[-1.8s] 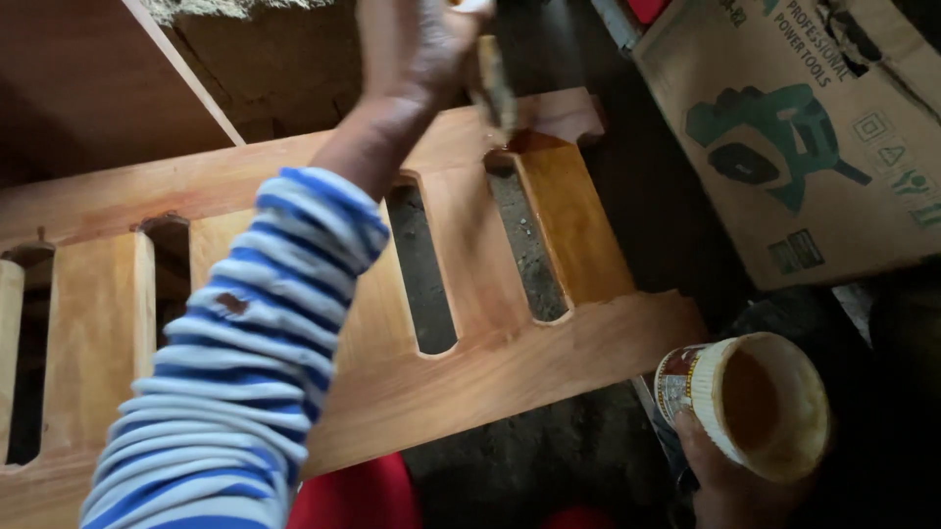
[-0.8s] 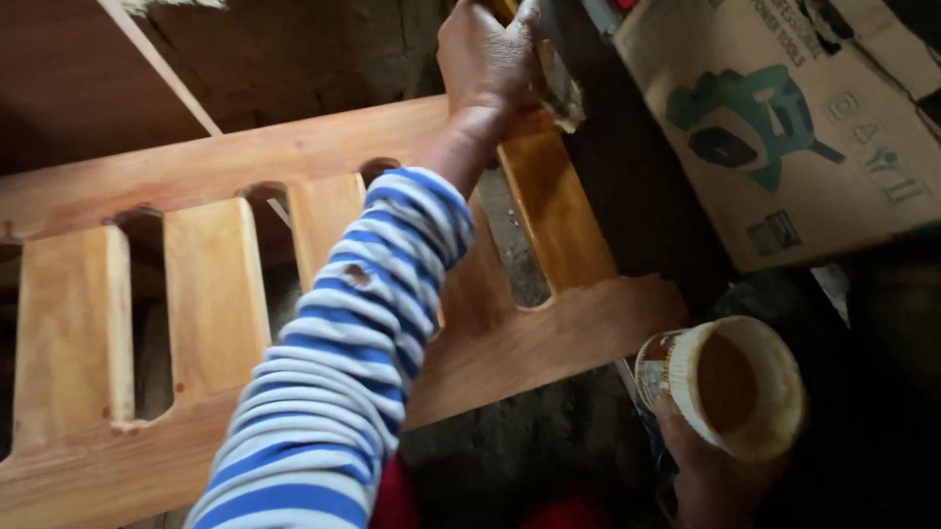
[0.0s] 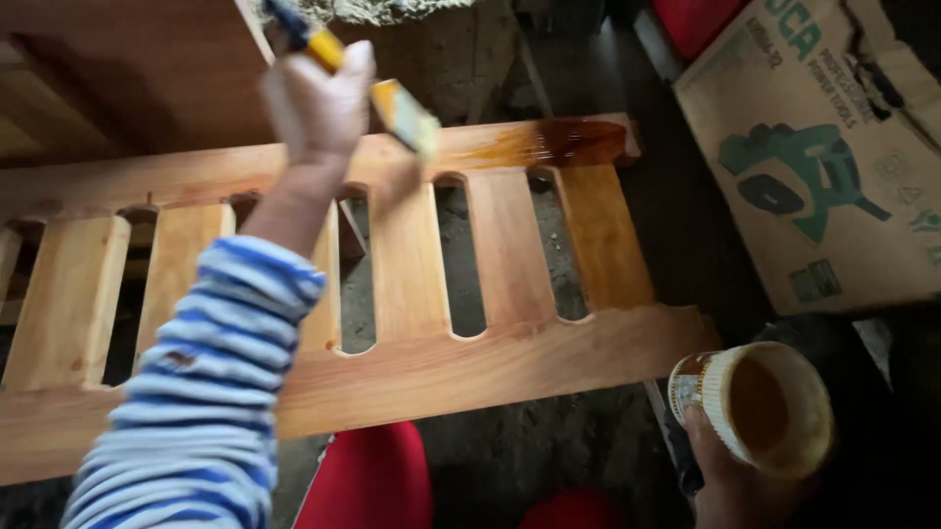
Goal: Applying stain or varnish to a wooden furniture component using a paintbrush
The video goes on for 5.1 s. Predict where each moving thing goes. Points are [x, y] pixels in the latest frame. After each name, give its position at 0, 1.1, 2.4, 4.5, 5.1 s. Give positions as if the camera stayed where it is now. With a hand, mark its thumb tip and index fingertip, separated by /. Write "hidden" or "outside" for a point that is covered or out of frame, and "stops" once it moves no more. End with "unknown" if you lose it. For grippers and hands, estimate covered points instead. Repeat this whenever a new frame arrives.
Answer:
yellow and blue handled paintbrush: [370, 91] [572, 79] [409, 105] [341, 90] [606, 76]
left hand: [364, 45]/[345, 79] [572, 42]/[543, 44] [397, 67]/[390, 89] [339, 47]/[322, 55] [606, 30]/[578, 39]

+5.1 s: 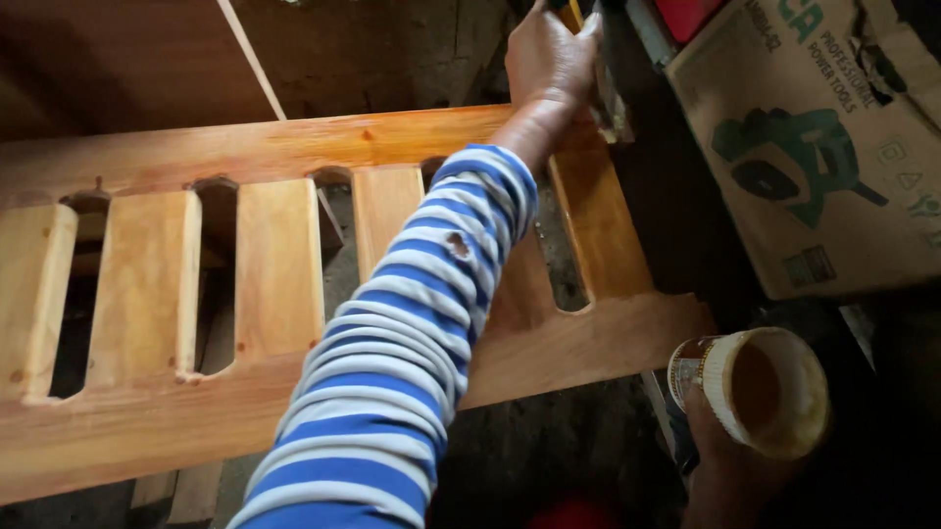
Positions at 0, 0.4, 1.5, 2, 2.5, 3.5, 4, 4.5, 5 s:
yellow and blue handled paintbrush: [594, 62] [446, 71] [232, 107] hidden hidden [213, 96] [492, 65] [562, 68] [548, 60]
white plastic tub of varnish: hidden [744, 391] [796, 409] outside [862, 365] [728, 216] [720, 224] stops
left hand: [595, 13]/[565, 22] [442, 33]/[426, 58] [229, 58]/[218, 80] unknown

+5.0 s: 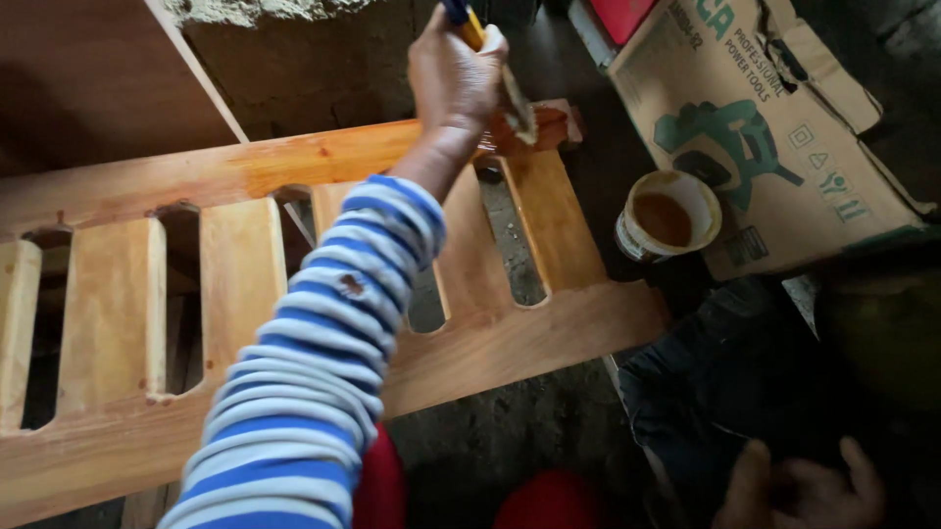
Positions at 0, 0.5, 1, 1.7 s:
yellow and blue handled paintbrush: [497, 73] [531, 90] [559, 84] [526, 72]
left hand: [490, 35]/[478, 29] [520, 54]/[505, 51] [552, 37]/[539, 46] [517, 19]/[505, 39]
right hand: [756, 443]/[847, 449] [741, 432]/[843, 429] [741, 430]/[840, 422] [735, 437]/[830, 421]

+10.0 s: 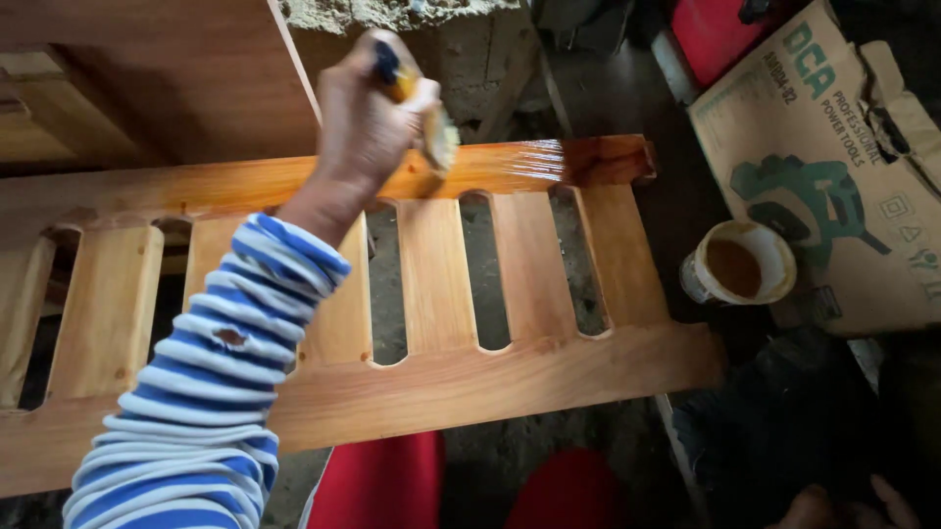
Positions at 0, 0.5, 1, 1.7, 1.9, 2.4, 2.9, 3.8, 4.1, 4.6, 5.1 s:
yellow and blue handled paintbrush: [418, 106] [564, 217] [582, 221] [541, 277] [531, 169] [592, 289] [548, 179] [540, 220] [541, 311] [572, 307] [524, 201]
left hand: [431, 88]/[405, 78] [564, 208]/[551, 214] [599, 228]/[583, 232] [535, 290]/[518, 294] [552, 169]/[521, 168] [599, 305]/[591, 302] [572, 190]/[552, 185] [551, 219]/[547, 220] [563, 341]/[560, 339] [547, 291]/[563, 300] [542, 206]/[521, 211]

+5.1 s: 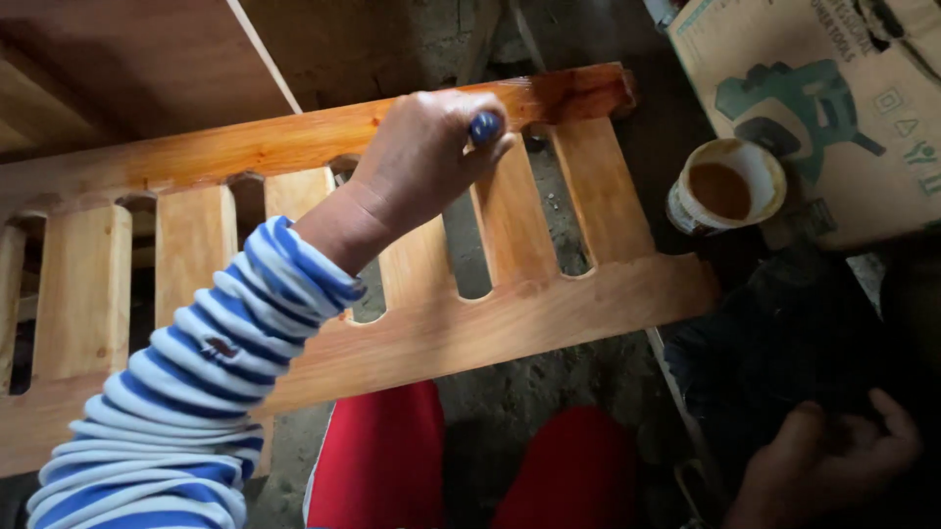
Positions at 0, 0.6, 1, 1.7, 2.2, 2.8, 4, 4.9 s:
yellow and blue handled paintbrush: [484, 132] [498, 190] [568, 222] [524, 173] [531, 98] [626, 123] [656, 290] [652, 91]
left hand: [504, 137]/[482, 144] [534, 203]/[528, 199] [547, 208]/[558, 219] [517, 157]/[512, 171] [577, 102]/[553, 111] [618, 121]/[623, 121] [662, 301]/[650, 293] [683, 116]/[672, 111]

